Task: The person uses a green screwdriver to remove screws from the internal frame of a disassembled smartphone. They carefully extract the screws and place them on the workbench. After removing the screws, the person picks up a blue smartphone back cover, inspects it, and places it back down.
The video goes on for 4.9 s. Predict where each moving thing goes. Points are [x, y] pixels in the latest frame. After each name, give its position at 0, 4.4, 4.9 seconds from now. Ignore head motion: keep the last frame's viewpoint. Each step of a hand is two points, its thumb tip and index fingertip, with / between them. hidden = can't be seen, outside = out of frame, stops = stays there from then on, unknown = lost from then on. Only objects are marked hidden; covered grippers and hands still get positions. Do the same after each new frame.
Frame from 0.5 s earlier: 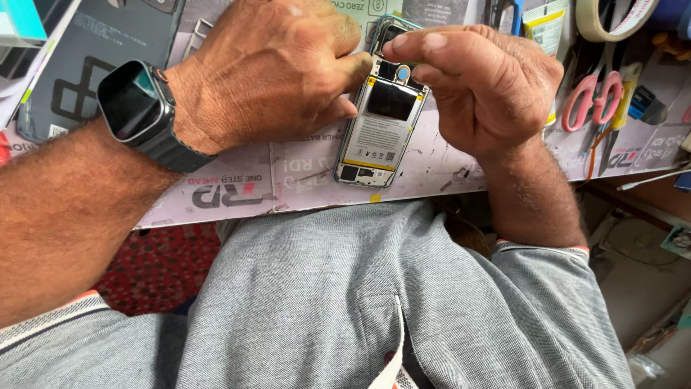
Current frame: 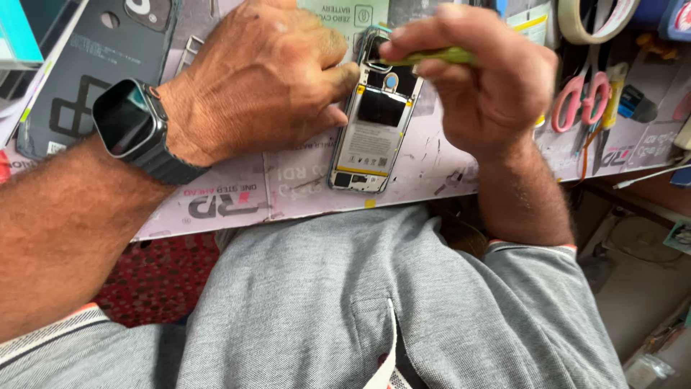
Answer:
green screwdriver: [437, 56] [404, 176] [422, 111]
right hand: [438, 63]/[458, 7] [399, 177]/[390, 136] [421, 99]/[437, 70]

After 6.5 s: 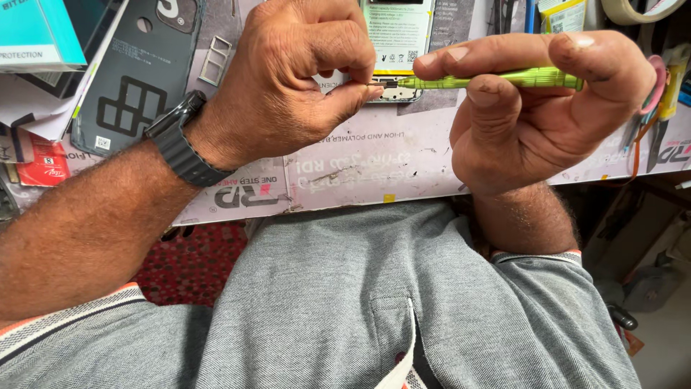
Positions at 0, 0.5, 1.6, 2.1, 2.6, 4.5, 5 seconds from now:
green screwdriver: [488, 80] [478, 81] [417, 90] [412, 90] [400, 93] [392, 83] hidden
left hand: [374, 86]/[350, 91] [363, 85]/[346, 72] [346, 86]/[349, 53] [344, 84]/[342, 57] [342, 79]/[362, 33] unknown
right hand: [492, 97]/[568, 36] [478, 93]/[559, 49] [415, 96]/[442, 66] [409, 97]/[435, 59] [389, 98]/[407, 68] [376, 107]/[373, 74] [382, 96]/[382, 76]

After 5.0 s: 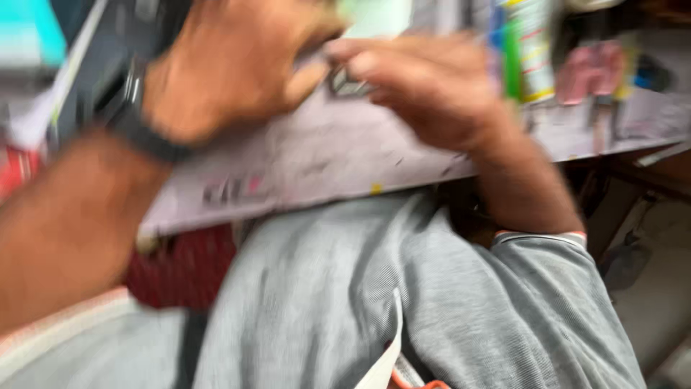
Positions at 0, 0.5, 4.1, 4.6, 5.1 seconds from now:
green screwdriver: hidden hidden [395, 24] outside outside
left hand: [321, 71]/[337, 30] [320, 85]/[327, 43] unknown
right hand: [361, 95]/[357, 74] [352, 99]/[352, 64] [404, 15]/outside outside outside

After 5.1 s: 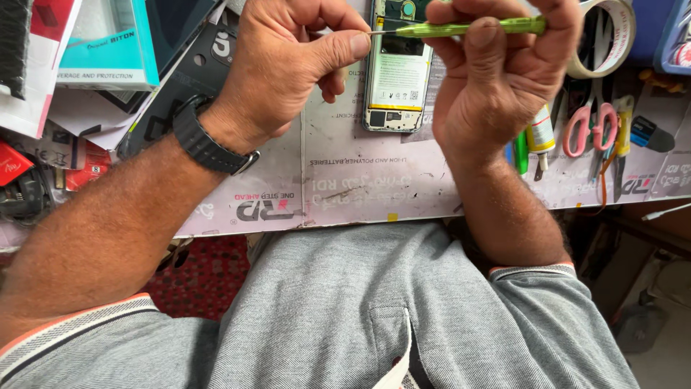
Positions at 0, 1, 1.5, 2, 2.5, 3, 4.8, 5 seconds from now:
green screwdriver: [462, 29] [490, 69] [481, 69] [481, 71] [463, 79] [452, 73] [399, 117] [397, 115]
left hand: [365, 38]/[364, 38] [387, 94]/[379, 75] [383, 93]/[377, 77] [380, 86]/[367, 81] [368, 81]/[361, 82] [373, 81]/[356, 84] [361, 108]/[365, 84] unknown
right hand: [491, 29]/outside [514, 70]/[574, 15] [502, 70]/[554, 21] [496, 74]/[549, 29] [469, 92]/[524, 39] [453, 79]/[492, 34] [400, 129]/[414, 104] [397, 130]/[408, 96]

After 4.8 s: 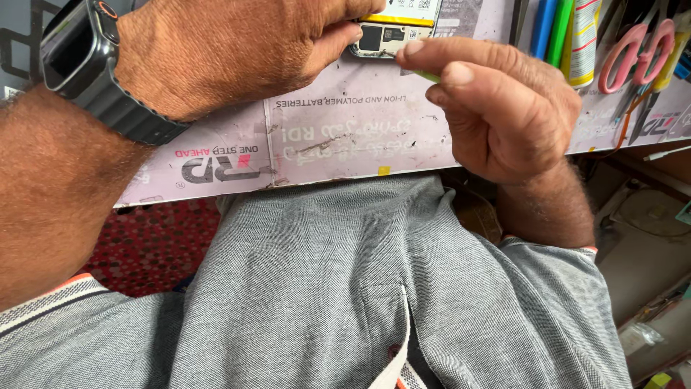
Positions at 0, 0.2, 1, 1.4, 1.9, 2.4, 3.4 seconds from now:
right hand: [426, 91]/[464, 60] [421, 91]/[454, 45] [419, 101]/[446, 56] [427, 113]/[450, 61] [438, 83]/[455, 55] [420, 90]/[443, 55] [421, 77]/[435, 62]

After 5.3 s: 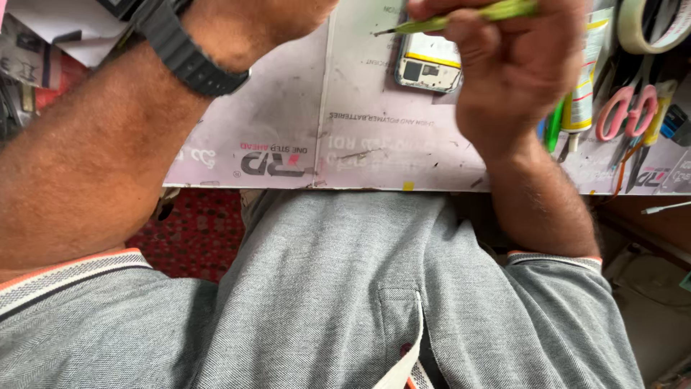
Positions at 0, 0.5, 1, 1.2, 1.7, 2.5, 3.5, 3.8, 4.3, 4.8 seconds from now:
green screwdriver: [464, 18] outside outside outside [541, 46] [512, 37] [479, 91] [486, 89] [517, 89] [523, 94]
opened smartphone with exposed battery: [434, 38] [434, 38] [434, 38] [434, 38] [434, 38] [434, 38] [413, 43] [413, 40] [417, 37] [415, 28]
left hand: [382, 15]/[393, 0] outside outside outside [399, 24]/[382, 24] [403, 27]/[385, 37] [377, 78]/[397, 46] [375, 80]/[395, 46] [379, 84]/[388, 50] [373, 85]/[381, 51]
right hand: [468, 15]/outside outside outside outside [544, 63]/[619, 5] [512, 51]/outside [480, 109]/[522, 72] [486, 105]/[531, 74] [524, 108]/[582, 71] [537, 109]/[597, 75]

